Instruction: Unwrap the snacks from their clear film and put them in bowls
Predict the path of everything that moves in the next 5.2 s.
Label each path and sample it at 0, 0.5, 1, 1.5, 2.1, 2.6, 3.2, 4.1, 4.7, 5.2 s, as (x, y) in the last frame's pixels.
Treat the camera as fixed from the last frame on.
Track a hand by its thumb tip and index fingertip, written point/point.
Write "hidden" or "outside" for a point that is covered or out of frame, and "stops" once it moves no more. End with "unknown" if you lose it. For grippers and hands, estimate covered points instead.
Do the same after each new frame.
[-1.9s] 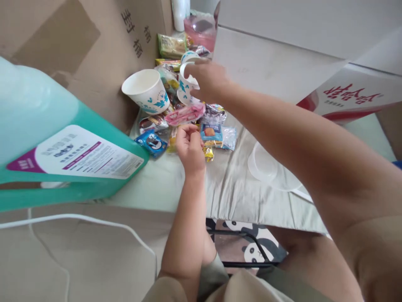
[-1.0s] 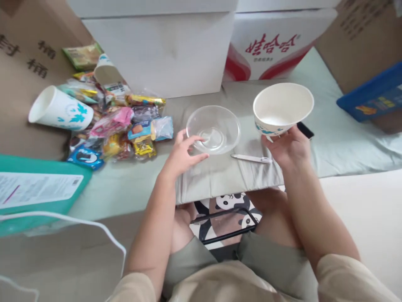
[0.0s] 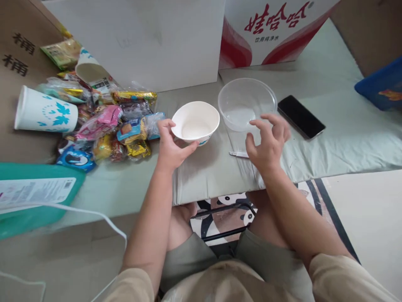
white utility knife: (239, 154) (239, 154) (243, 156) (220, 159) (206, 163) (206, 159) (246, 147) (255, 150) stops
brown and light blue snack packets: (155, 125) (154, 123) (146, 130) (168, 154) (195, 155) (192, 154) (202, 164) (199, 163) (199, 166) (200, 169)
clear plastic film: (155, 125) (154, 123) (144, 130) (177, 153) (197, 156) (195, 156) (202, 164) (203, 164) (203, 169) (211, 173)
left hand: (204, 143)/(180, 122) (171, 137)/(166, 121) (121, 129)/(128, 122) (156, 155)/(172, 138) (191, 163)/(194, 145) (199, 166)/(189, 137) (203, 167)/(191, 148) (168, 162)/(166, 151) (183, 184)/(186, 183) (181, 179)/(173, 155)
right hand: (246, 133)/(246, 129) (248, 145)/(246, 136) (246, 157)/(246, 148) (223, 160)/(217, 164) (208, 172)/(200, 170) (209, 165)/(208, 169) (248, 149)/(246, 142) (249, 153)/(242, 154) (237, 169)/(233, 170) (211, 194)/(209, 194)

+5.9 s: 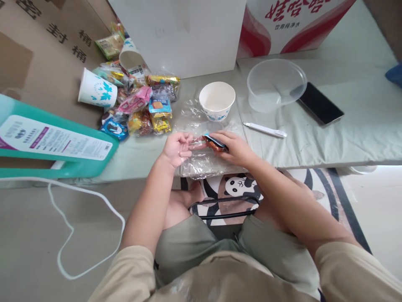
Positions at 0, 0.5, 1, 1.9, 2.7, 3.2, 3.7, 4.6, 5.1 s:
brown and light blue snack packets: (215, 143) (226, 132) (243, 115) (279, 80) stops
clear plastic film: (200, 147) (211, 144) (215, 146) (218, 145) (219, 146) (218, 144) (223, 139) (217, 135) (222, 136)
left hand: (189, 143)/(185, 143) (195, 134)/(194, 133) (193, 134)/(194, 132) (191, 126)/(191, 126) (197, 135)/(191, 113) (195, 119)/(204, 124) (210, 134)/(211, 133) (207, 131)/(193, 127) (211, 135)/(211, 130)
right hand: (215, 150)/(206, 136) (228, 136)/(223, 131) unknown

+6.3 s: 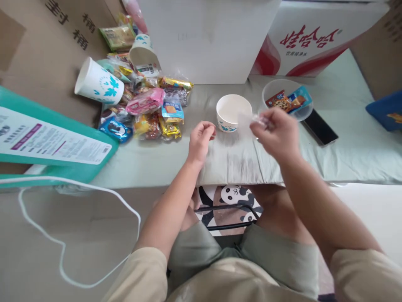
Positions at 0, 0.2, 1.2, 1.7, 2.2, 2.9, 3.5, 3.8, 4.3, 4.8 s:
clear plastic film: (252, 122) (241, 102) hidden hidden hidden hidden hidden hidden hidden hidden
blue and yellow biscuit packets: (172, 110) (172, 110) (215, 110) (241, 145) (240, 152) (233, 148) stops
clear plastic film: (172, 110) (172, 110) (215, 114) (238, 145) (233, 151) (230, 147) (231, 148) (237, 145) (233, 144) (232, 145)
left hand: (218, 130)/(218, 131) (203, 124)/(203, 129) (213, 135)/(213, 141) (238, 154)/(238, 136) (213, 142)/(218, 139) (213, 139)/(211, 140) (212, 144)/(211, 142) (218, 148)/(217, 140) (230, 154)/(228, 146) (230, 151)/(228, 137)
right hand: (246, 132)/(254, 131) (232, 111)/(237, 107) (214, 112)/(213, 110) (247, 144)/(245, 147) (254, 150)/(250, 149) (256, 144)/(253, 140) (257, 149)/(254, 144) (250, 150)/(256, 134) (244, 146)/(235, 140) (237, 151)/(228, 148)

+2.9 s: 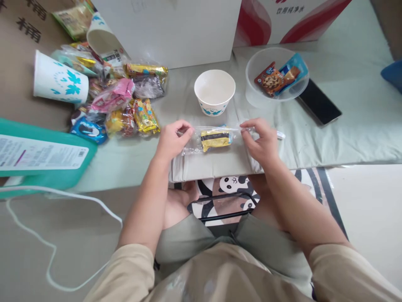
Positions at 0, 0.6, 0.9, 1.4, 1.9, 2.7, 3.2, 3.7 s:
white utility knife: (279, 134) (279, 134) (279, 134) (279, 134) (279, 134) (266, 129) (212, 135) (250, 128)
blue and yellow biscuit packets: (215, 139) (216, 138) (216, 139) (214, 138) (215, 139) (210, 128) (204, 131) (209, 137)
clear plastic film: (212, 139) (214, 139) (221, 136) (216, 136) (215, 137) (211, 128) (202, 133) (206, 139)
left hand: (193, 132)/(192, 133) (193, 137)/(192, 134) (200, 141)/(198, 132) (214, 146)/(211, 137) (212, 143)/(209, 128) (208, 124)/(205, 123) (201, 128)/(201, 127) (201, 133)/(199, 128)
right hand: (241, 133)/(238, 128) (243, 138)/(240, 134) (237, 140)/(243, 121) (228, 137)/(217, 130) (222, 142)/(212, 139) (257, 138)/(253, 138) (213, 145)/(212, 152) (258, 135)/(257, 129)

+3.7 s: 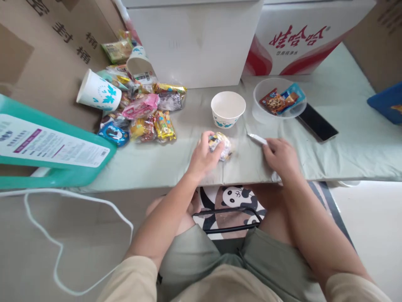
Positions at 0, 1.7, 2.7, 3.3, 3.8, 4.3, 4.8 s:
white utility knife: (258, 139) (274, 138) stops
blue and yellow biscuit packets: (220, 145) (218, 157) (240, 148) (273, 104) stops
clear plastic film: (220, 145) (225, 165) (219, 155) (231, 154) (237, 157) stops
left hand: (216, 140)/(214, 136) (203, 168)/(204, 154) (211, 140)/(207, 143) (209, 143)/(207, 148) stops
right hand: (267, 146)/(265, 141) (237, 184)/(232, 188) (245, 154)/(232, 141) (307, 108)/(323, 92) (299, 129)/(318, 109) (320, 127)/(322, 117) (315, 131)/(318, 118)

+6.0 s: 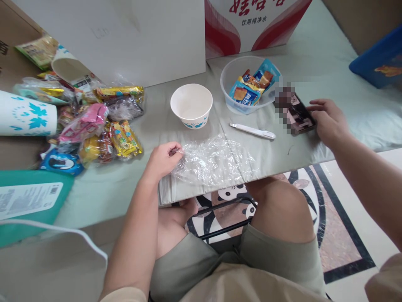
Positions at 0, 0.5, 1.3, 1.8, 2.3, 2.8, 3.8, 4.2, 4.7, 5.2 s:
right hand: (309, 117)/(306, 104) (304, 116)/(299, 102) (307, 117)/(303, 103) (299, 121)/(304, 103) (305, 101)/(295, 96) unknown

